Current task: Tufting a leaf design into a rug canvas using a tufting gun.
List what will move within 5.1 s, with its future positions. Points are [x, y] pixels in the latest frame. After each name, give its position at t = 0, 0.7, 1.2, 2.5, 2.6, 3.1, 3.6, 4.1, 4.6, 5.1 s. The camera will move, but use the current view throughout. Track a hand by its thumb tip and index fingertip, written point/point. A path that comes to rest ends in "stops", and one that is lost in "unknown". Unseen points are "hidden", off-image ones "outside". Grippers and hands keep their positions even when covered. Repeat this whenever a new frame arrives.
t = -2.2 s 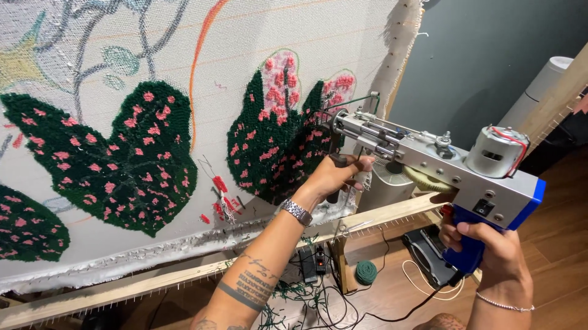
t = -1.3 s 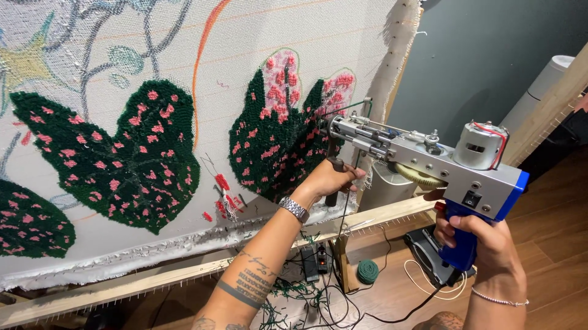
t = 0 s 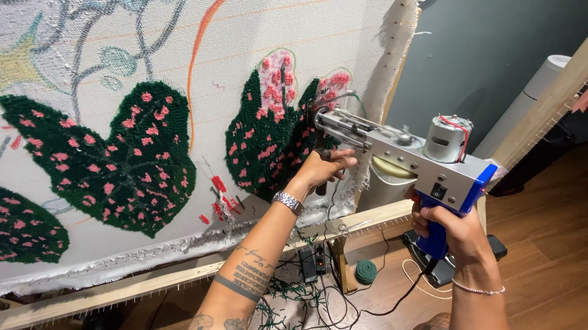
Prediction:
silver and blue tufting gun: [409, 159] [439, 168] [456, 167] [427, 163] [426, 162] [411, 163] [404, 165] [404, 164] [408, 161] [433, 167]
left hand: [354, 163]/[353, 154] [367, 167]/[371, 168] [375, 170]/[376, 172] [356, 177]/[359, 179] [357, 176]/[360, 178] [354, 165]/[354, 166] [351, 161]/[350, 159] [351, 160]/[350, 157] [352, 158]/[353, 151] [360, 165]/[365, 155]
right hand: [426, 213]/[416, 198] [470, 226]/[460, 205] [482, 225]/[472, 212] [452, 217]/[440, 198] [451, 215]/[439, 195] [425, 213]/[413, 194] [416, 212]/[406, 199] [416, 212]/[405, 198] [422, 213]/[414, 195] [452, 220]/[442, 200]

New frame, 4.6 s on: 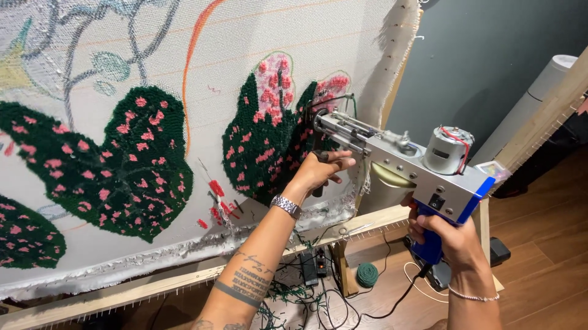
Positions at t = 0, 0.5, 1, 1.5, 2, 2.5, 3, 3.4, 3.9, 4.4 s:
silver and blue tufting gun: [408, 167] [434, 173] [449, 177] [471, 186] [470, 183] [468, 184] [457, 186] [442, 190] stops
left hand: [351, 163]/[352, 155] [359, 171]/[364, 160] [363, 175]/[371, 171] [306, 129]/[299, 123] [306, 131]/[303, 130] [314, 128]/[307, 125] [314, 148]/[303, 153] [309, 137]/[304, 135] [302, 130]/[301, 128] [310, 142]/[308, 143]
right hand: [423, 221]/[414, 202] [453, 228]/[443, 207] [474, 237]/[466, 216] [490, 252]/[479, 230] [492, 252]/[480, 232] [491, 253]/[481, 228] [481, 255]/[470, 226] [470, 255]/[456, 223] [469, 256]/[456, 220] [471, 256]/[456, 228]

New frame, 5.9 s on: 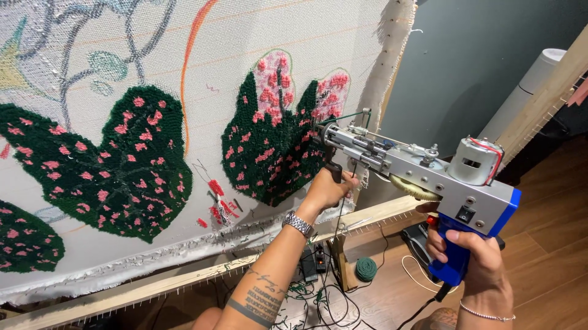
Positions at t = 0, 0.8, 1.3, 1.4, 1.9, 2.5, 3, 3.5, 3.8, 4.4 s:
silver and blue tufting gun: [425, 178] [414, 170] [398, 169] [396, 169] [396, 170] [399, 167] [417, 178] [433, 182] [440, 180] [434, 180]
left hand: [356, 182]/[356, 182] [359, 179]/[353, 175] [349, 162]/[342, 160] [348, 162]/[343, 160] [348, 161]/[341, 160] [348, 160]/[342, 154] [358, 170]/[354, 163] [361, 168]/[360, 168] [364, 176]/[362, 173] [362, 178]/[362, 181]
right hand: [455, 234]/[439, 212] [441, 223]/[425, 200] [412, 215]/[402, 200] [408, 214]/[401, 202] [407, 214]/[400, 202] [411, 214]/[400, 202] [440, 230]/[428, 212] [447, 229]/[444, 217] [461, 232]/[452, 214] [458, 235]/[452, 216]

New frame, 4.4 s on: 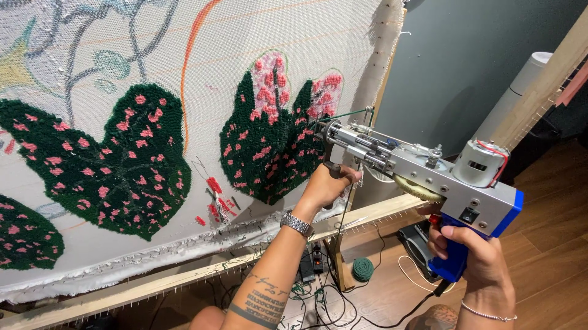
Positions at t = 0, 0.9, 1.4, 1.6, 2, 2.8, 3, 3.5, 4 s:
silver and blue tufting gun: [427, 178] [411, 172] [399, 165] [398, 164] [400, 164] [407, 165] [414, 169] [435, 178] [340, 188]
left hand: [358, 177]/[358, 180] [353, 177]/[350, 180] [349, 168]/[347, 164] [348, 167]/[346, 162] [349, 166]/[346, 161] [351, 164]/[350, 156] [356, 168]/[353, 159] [362, 173]/[366, 165] [277, 205]/[283, 201]
right hand: [449, 230]/[444, 213] [429, 219]/[419, 207] [414, 210]/[406, 198] [412, 209]/[404, 195] [415, 209]/[403, 199] [424, 210]/[414, 195] [436, 217]/[425, 201] [463, 230]/[446, 207] [435, 161]/[384, 147]

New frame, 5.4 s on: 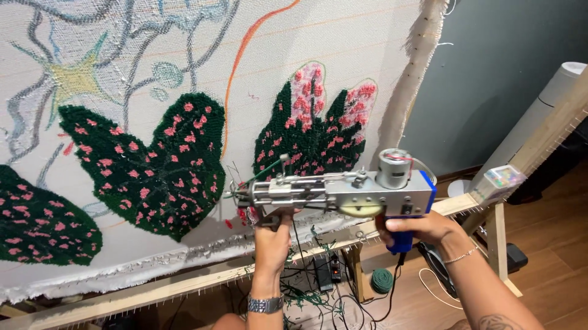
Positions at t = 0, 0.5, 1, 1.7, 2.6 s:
silver and blue tufting gun: [354, 195] [375, 186] [402, 183] [421, 183] [439, 175]
left hand: [289, 212]/[298, 211] [305, 202]/[314, 203] [326, 194]/[333, 191] [350, 195]/[353, 190] [360, 192]/[365, 187]
right hand: [392, 229]/[381, 225] [427, 230]/[407, 215] [430, 222]/[421, 216] [449, 225]/[434, 218] [468, 219]/[453, 215]

